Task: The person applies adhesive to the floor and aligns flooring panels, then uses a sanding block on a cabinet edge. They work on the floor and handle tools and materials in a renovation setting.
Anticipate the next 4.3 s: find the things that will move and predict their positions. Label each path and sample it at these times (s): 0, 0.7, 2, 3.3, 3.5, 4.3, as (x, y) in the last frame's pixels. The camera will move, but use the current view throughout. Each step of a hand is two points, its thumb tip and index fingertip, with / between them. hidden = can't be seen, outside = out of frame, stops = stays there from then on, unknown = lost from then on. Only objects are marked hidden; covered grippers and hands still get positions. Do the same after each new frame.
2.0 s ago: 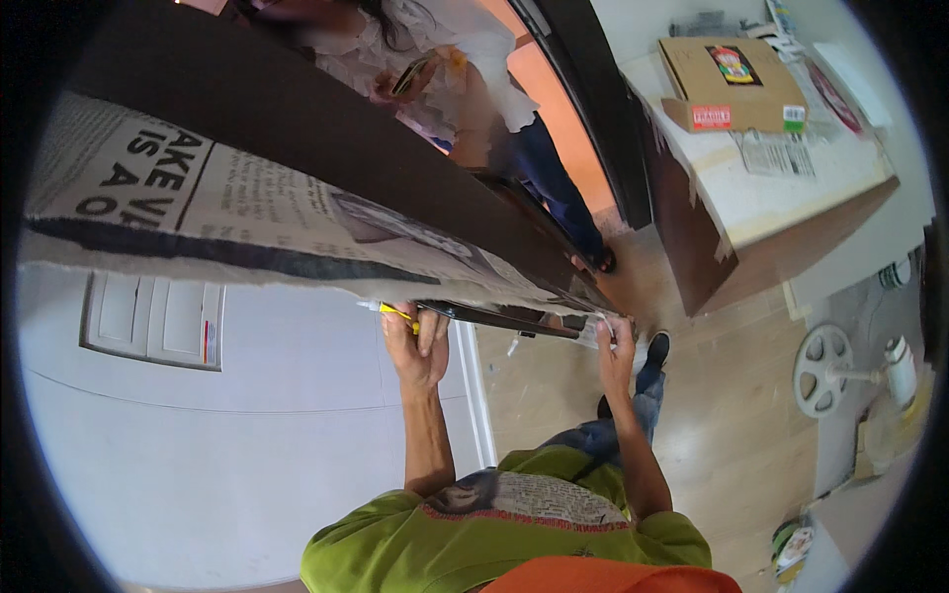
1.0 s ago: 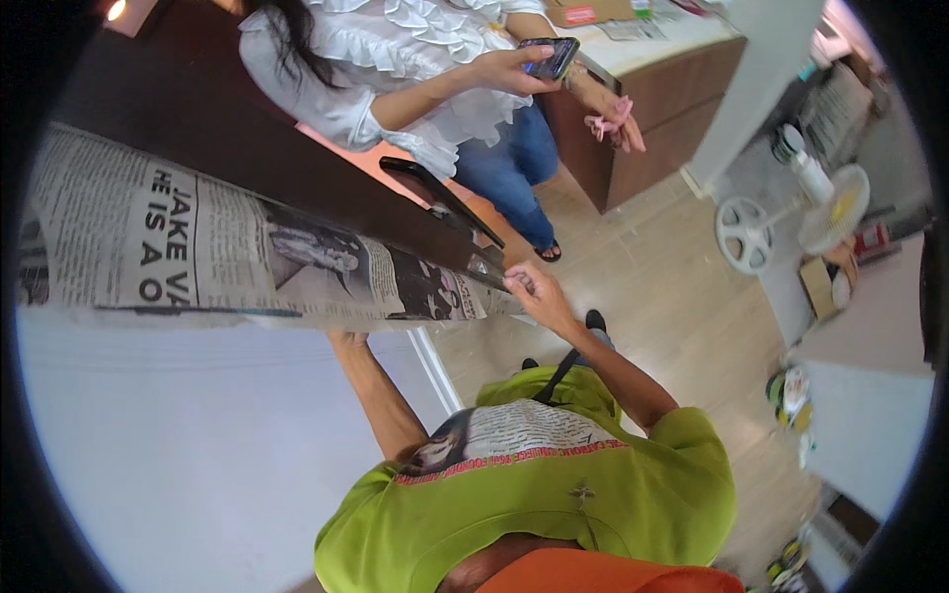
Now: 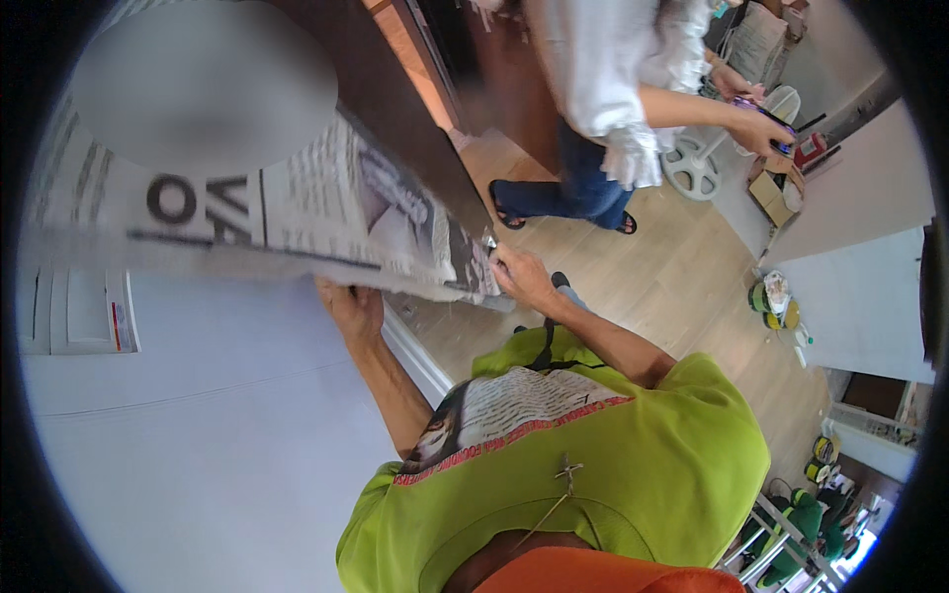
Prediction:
dark brown door: (378, 133) (233, 199) (251, 165) (249, 161) (243, 159) (280, 156)
small yellow glue tube: hidden (337, 203) (324, 34) (308, 23) (301, 25) (504, 196)
left hand: (332, 268)/(336, 249) (334, 209)/(352, 200) (325, 35)/(331, 38) (308, 24)/(315, 26) (301, 26)/(306, 26) (502, 194)/(504, 198)
right hand: (488, 268)/(498, 264) (476, 209)/(483, 206) (391, 122)/(418, 105) (379, 103)/(400, 90) (373, 102)/(391, 90) (506, 255)/(515, 257)

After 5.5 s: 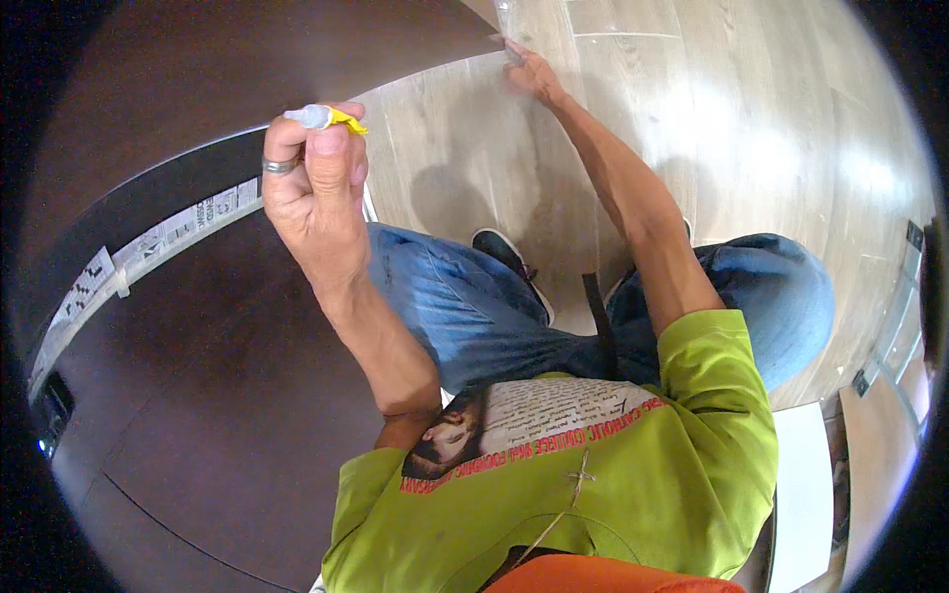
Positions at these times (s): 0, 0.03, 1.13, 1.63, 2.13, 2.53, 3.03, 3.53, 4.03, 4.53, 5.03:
small yellow glue tube: (332, 119) (328, 121) (346, 95) (344, 100) (356, 71) (342, 80) (339, 78) (326, 93) (315, 117) (232, 178) (238, 136)
left hand: (330, 132)/(333, 120) (324, 134)/(326, 122) (336, 111)/(346, 96) (333, 116)/(341, 99) (331, 99)/(345, 91) (323, 93)/(337, 87) (328, 96)/(343, 93) (311, 116)/(331, 97) (306, 134)/(315, 115) (225, 183)/(238, 162) (227, 145)/(255, 103)
right hand: (504, 70)/(502, 44) (504, 68)/(501, 44) (507, 50)/(508, 35) (508, 48)/(512, 37) (494, 57)/(502, 38) (506, 44)/(515, 35) (509, 59)/(503, 35) (516, 62)/(507, 36) (510, 61)/(511, 46) (294, 131)/(287, 122) (284, 152)/(303, 129)

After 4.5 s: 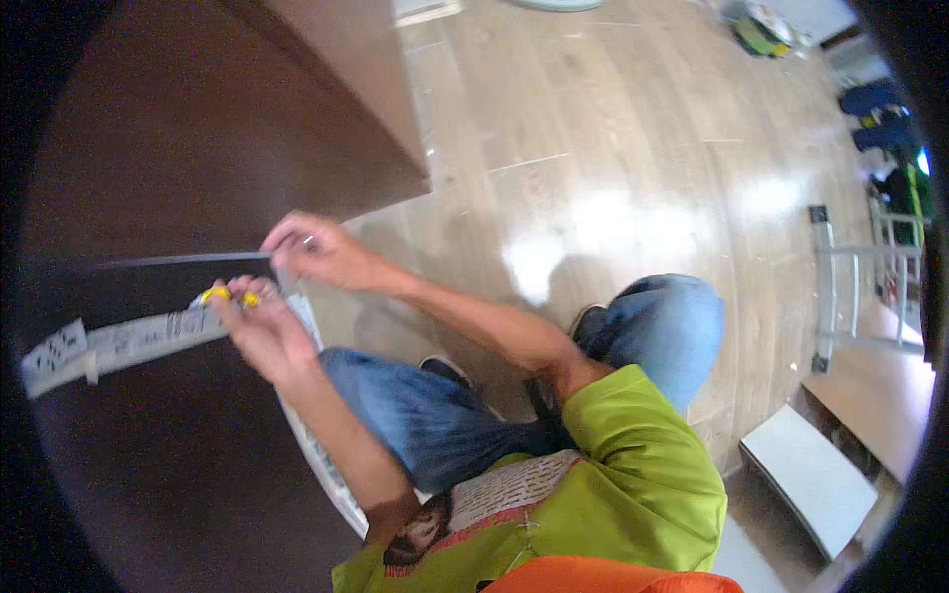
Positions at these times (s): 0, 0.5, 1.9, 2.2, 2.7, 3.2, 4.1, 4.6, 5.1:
small yellow glue tube: (216, 295) (235, 253) (346, 193) (353, 189) (304, 230) (298, 222) (321, 221) (309, 229) (271, 227)
yellow glue cap: hidden hidden (344, 153) (356, 167) (332, 180) (308, 196) hidden hidden (293, 192)
left hand: (210, 299)/(221, 281) (230, 258)/(248, 227) (339, 207)/(348, 206) (343, 208)/(349, 205) (312, 221)/(321, 223) (286, 225)/(299, 227) (328, 213)/(332, 215) (314, 225)/(315, 222) (277, 228)/(277, 220)
right hand: (277, 260)/(268, 251) (275, 275)/(290, 257) (354, 153)/(343, 143) (362, 170)/(351, 160) (320, 204)/(341, 195) (306, 213)/(313, 198) (340, 188)/(346, 192) (329, 193)/(339, 201) (493, 61)/(479, 70)

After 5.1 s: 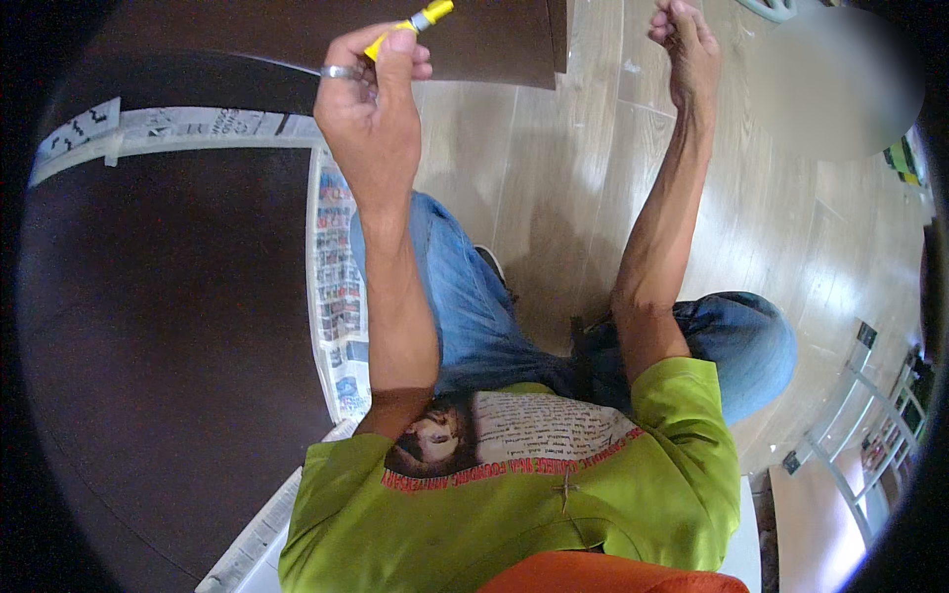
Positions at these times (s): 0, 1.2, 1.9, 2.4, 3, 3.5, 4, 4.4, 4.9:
small yellow glue tube: (394, 36) hidden (335, 64) (355, 57) (364, 53) (369, 44) (445, 50) (441, 53) (454, 55)
yellow glue cap: (437, 10) hidden hidden (387, 39) (397, 32) (402, 22) (485, 40) (481, 43) (492, 47)
small gray sanding piece: hidden hidden (574, 94) (566, 90) hidden hidden (523, 136) stops
left hand: (402, 38)/(404, 32) (349, 45)/(359, 41) (337, 63)/(342, 58) (361, 55)/(363, 50) (368, 53)/(371, 48) (365, 47)/(368, 39) (451, 53)/(459, 44) (445, 56)/(453, 48) (455, 60)/(465, 49)
right hand: (679, 7)/(659, 7) (560, 102)/(561, 97) (566, 91)/(575, 88) (556, 90)/(566, 83) (534, 107)/(556, 89) (532, 98)/(550, 79) (525, 144)/(526, 130) stops

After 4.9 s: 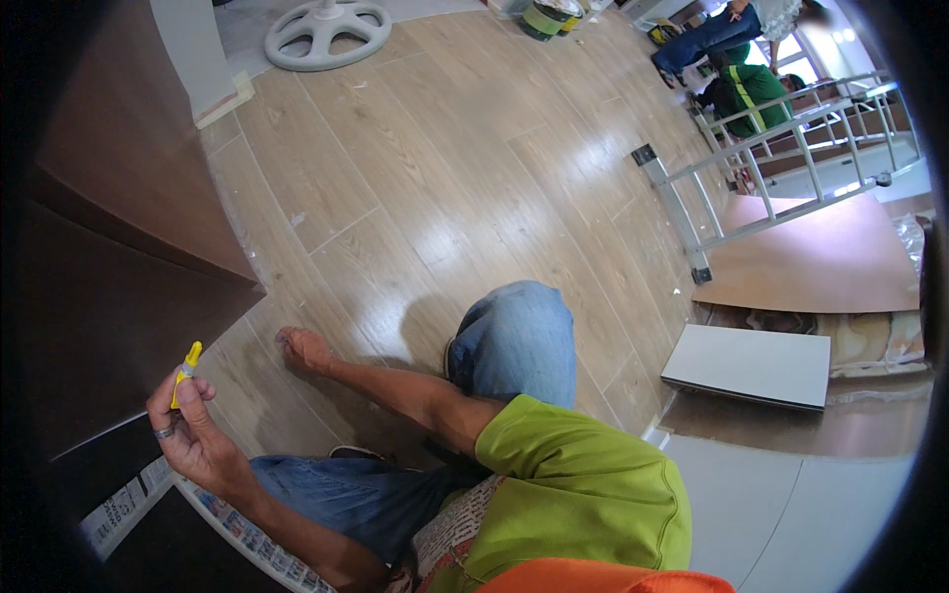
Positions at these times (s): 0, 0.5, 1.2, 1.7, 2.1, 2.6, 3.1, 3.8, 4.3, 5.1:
small yellow glue tube: (181, 382) (180, 384) (174, 380) (172, 379) (169, 398) (181, 367) (181, 369) (179, 373) (225, 366) (287, 337)
yellow glue cap: (193, 353) (191, 355) (182, 355) (182, 354) (178, 370) (193, 336) (188, 338) (187, 342) (239, 338) (305, 317)
left hand: (184, 386)/(182, 369) (182, 388)/(180, 371) (176, 385)/(174, 370) (175, 382)/(173, 368) (170, 402)/(169, 389) (181, 373)/(179, 363) (183, 374)/(181, 364) (182, 375)/(178, 365) (234, 372)/(226, 364) (293, 347)/(283, 341)
right hand: (288, 344)/(283, 338) (288, 346)/(283, 340) (268, 315)/(272, 287) (260, 326)/(263, 285) (260, 322)/(257, 284) (282, 306)/(272, 278) (283, 305)/(272, 279) (273, 307)/(261, 275) (257, 322)/(248, 285) (269, 320)/(266, 285)

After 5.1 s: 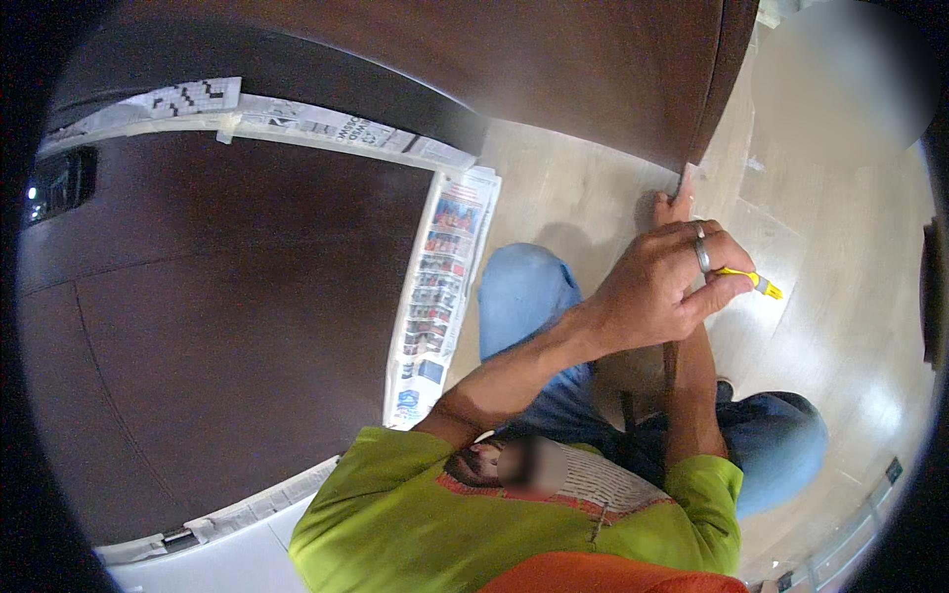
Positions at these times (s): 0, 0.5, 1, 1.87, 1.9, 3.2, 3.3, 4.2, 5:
small yellow glue tube: (744, 277) (760, 271) (781, 276) (771, 281) (772, 282) hidden hidden hidden hidden
yellow glue cap: (773, 292) (785, 285) (802, 292) (791, 296) (793, 297) hidden hidden hidden hidden
left hand: (738, 288)/(738, 274) (758, 283)/(755, 271) (781, 289)/(778, 279) (771, 285)/(774, 276) (772, 286)/(775, 276) unknown
right hand: (666, 193)/(690, 171) (661, 194)/(690, 172) (661, 193)/(691, 172) (656, 200)/(686, 180) (657, 200)/(688, 180) (697, 489)/(697, 460) (711, 467)/(710, 455) unknown

